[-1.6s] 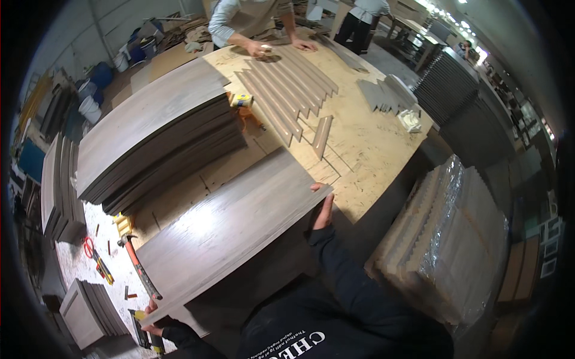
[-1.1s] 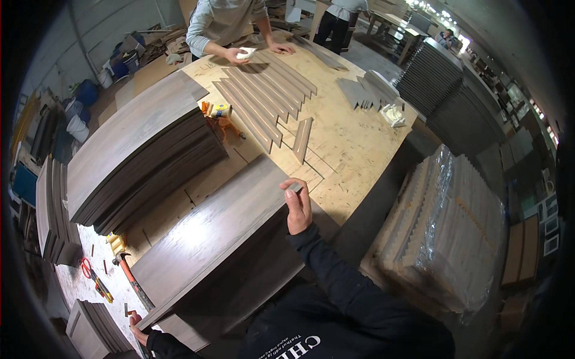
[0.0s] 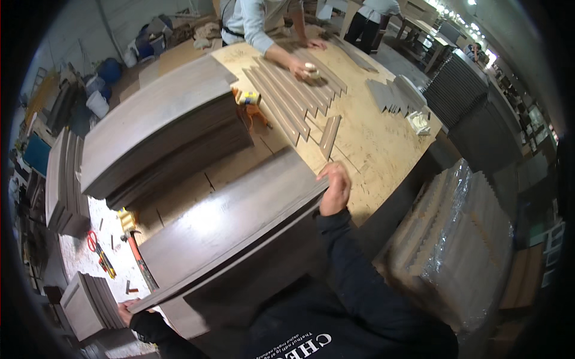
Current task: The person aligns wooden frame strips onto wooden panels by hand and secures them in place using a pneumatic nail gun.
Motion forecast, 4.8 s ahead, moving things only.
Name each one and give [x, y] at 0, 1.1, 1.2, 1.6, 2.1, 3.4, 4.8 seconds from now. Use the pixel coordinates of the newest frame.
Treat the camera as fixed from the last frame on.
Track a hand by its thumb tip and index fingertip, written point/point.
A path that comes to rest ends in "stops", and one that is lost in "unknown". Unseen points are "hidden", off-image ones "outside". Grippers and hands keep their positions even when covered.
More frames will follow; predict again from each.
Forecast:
grey wood-grain panel: [238, 262] [245, 257] [238, 261] [232, 269] [215, 279] [201, 274] [242, 255]
left hand: [118, 303]/[126, 304] [125, 311]/[125, 297] [127, 311]/[127, 299] [145, 307]/[140, 305] [140, 313]/[140, 306] [153, 309]/[146, 300] [191, 319]/[179, 311]
right hand: [332, 168]/[325, 176] [330, 186]/[318, 175] [328, 188]/[318, 175] [338, 178]/[333, 167] [264, 237]/[268, 215] [297, 227]/[279, 221] [325, 236]/[323, 228]

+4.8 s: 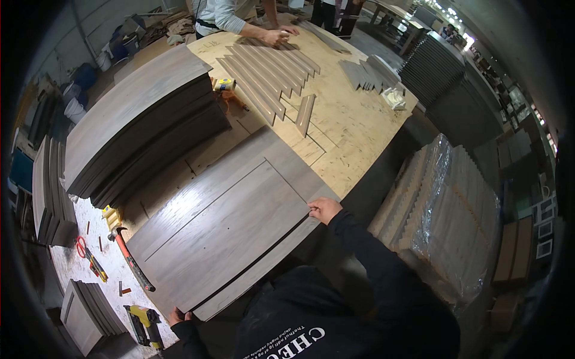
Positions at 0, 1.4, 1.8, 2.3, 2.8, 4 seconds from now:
left hand: [189, 314]/[176, 306] [197, 307]/[173, 305] [202, 306]/[177, 304] [191, 310]/[174, 306] [173, 308]/[176, 310] [167, 290]/[165, 290]
right hand: [311, 214]/[309, 205] [269, 255]/[259, 223] [226, 288]/[211, 276] [313, 210]/[312, 200] [307, 206]/[308, 206] [274, 175]/[277, 174]

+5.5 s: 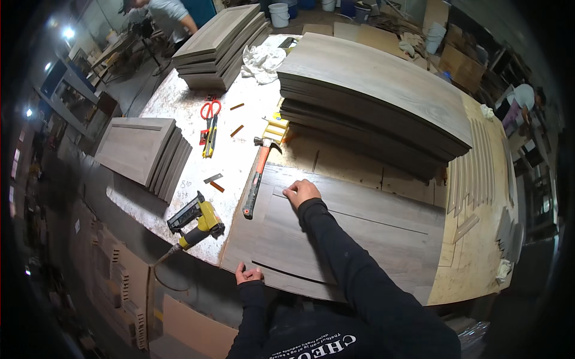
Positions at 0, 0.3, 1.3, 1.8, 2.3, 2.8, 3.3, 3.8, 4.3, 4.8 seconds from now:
grey wood-grain panel: [346, 251] [343, 249] [346, 250] [341, 243] [340, 243] [342, 240] [340, 240] [331, 243] stops
left hand: [257, 268]/[239, 263] [275, 273]/[268, 271] [290, 273]/[285, 268] [260, 260]/[254, 252] [261, 258]/[256, 254] [262, 258]/[258, 252] [262, 259]/[258, 250] [260, 263]/[259, 256] stops
right hand: [286, 191]/[292, 191] [301, 194]/[305, 195] [301, 194]/[303, 196] [292, 273]/[293, 245] [297, 270]/[293, 249] [296, 269]/[293, 249] [275, 263]/[264, 242] [273, 265]/[261, 246] stops

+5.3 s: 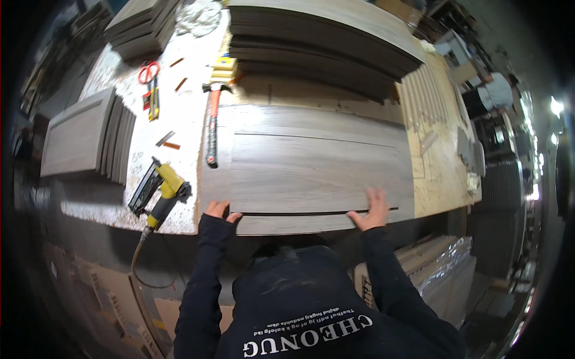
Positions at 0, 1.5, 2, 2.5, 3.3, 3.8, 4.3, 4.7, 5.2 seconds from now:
grey wood-grain panel: [316, 175] [328, 178] [322, 175] [317, 177] stops
yellow pneumatic nail gun: [161, 193] [161, 193] [161, 193] [162, 189] [219, 216] [237, 217] [238, 219] [228, 215] [220, 207]
left hand: [238, 215]/[227, 202] [217, 205]/[213, 205] [212, 200]/[211, 207] [182, 205]/[171, 192] [213, 240]/[212, 223] [235, 240]/[230, 225] [237, 243]/[229, 227] [227, 238]/[219, 228] [214, 226]/[210, 215]
right hand: [352, 214]/[370, 190] [391, 207]/[392, 206] [387, 201]/[385, 205] [401, 193]/[407, 190] [255, 173]/[258, 150] stops

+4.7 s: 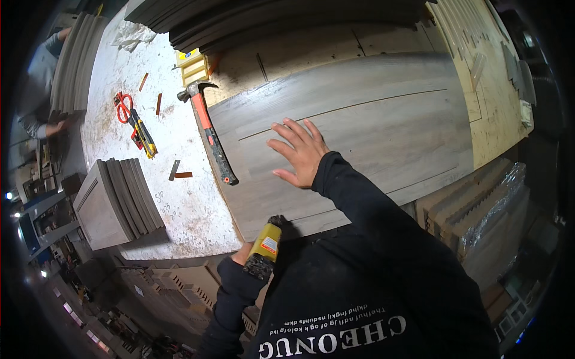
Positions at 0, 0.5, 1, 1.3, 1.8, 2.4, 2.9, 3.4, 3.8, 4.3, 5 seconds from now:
yellow pneumatic nail gun: [264, 248] [254, 239] [238, 208] [244, 221] [287, 274] [370, 241] [367, 224] [368, 222] [387, 225] [419, 204] [463, 190]
left hand: [272, 261]/[261, 253] [256, 251]/[249, 240] [240, 224]/[235, 211] [250, 233]/[242, 218] [299, 261]/[291, 252] [351, 247]/[338, 237] [348, 233]/[334, 221] [350, 232]/[336, 218] [365, 237]/[354, 225] [391, 220]/[382, 208] [434, 207]/[427, 195]
right hand: [278, 171]/[274, 142] [279, 170]/[274, 142] [279, 169]/[272, 143] [286, 165]/[280, 138] [424, 174]/[438, 151] [402, 182]/[401, 169] [443, 161]/[448, 144] [441, 159]/[440, 150] [440, 161]/[439, 153] [442, 161]/[440, 153] [440, 174]/[446, 151]

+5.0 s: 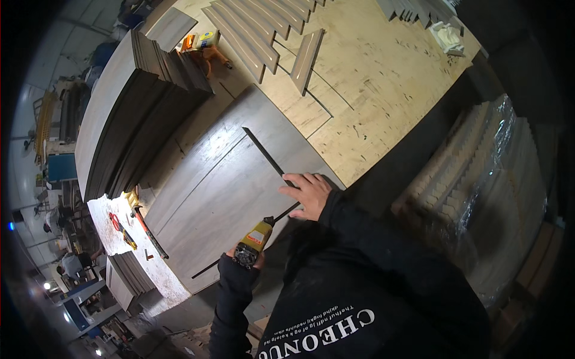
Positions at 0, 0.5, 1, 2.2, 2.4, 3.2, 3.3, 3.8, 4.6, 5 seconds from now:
yellow pneumatic nail gun: [254, 241] [262, 228] [263, 229] [257, 215] [249, 218] [239, 194] [239, 194] [231, 208] [257, 203] [257, 203]
left hand: [261, 256]/[255, 245] [265, 242]/[258, 230] [267, 243]/[259, 234] [266, 228]/[256, 217] [256, 233]/[248, 220] [245, 202]/[239, 191] [245, 203]/[238, 192] [251, 218]/[229, 201] [169, 225]/[168, 225] [167, 227]/[170, 228]
right hand: [295, 212]/[283, 189] [299, 205]/[289, 189] [301, 205]/[295, 192] [298, 198]/[298, 191] [294, 195]/[294, 183] [281, 180]/[282, 175] [281, 181]/[282, 175] [280, 179]/[280, 172] [268, 132]/[274, 129] [264, 134]/[270, 132]

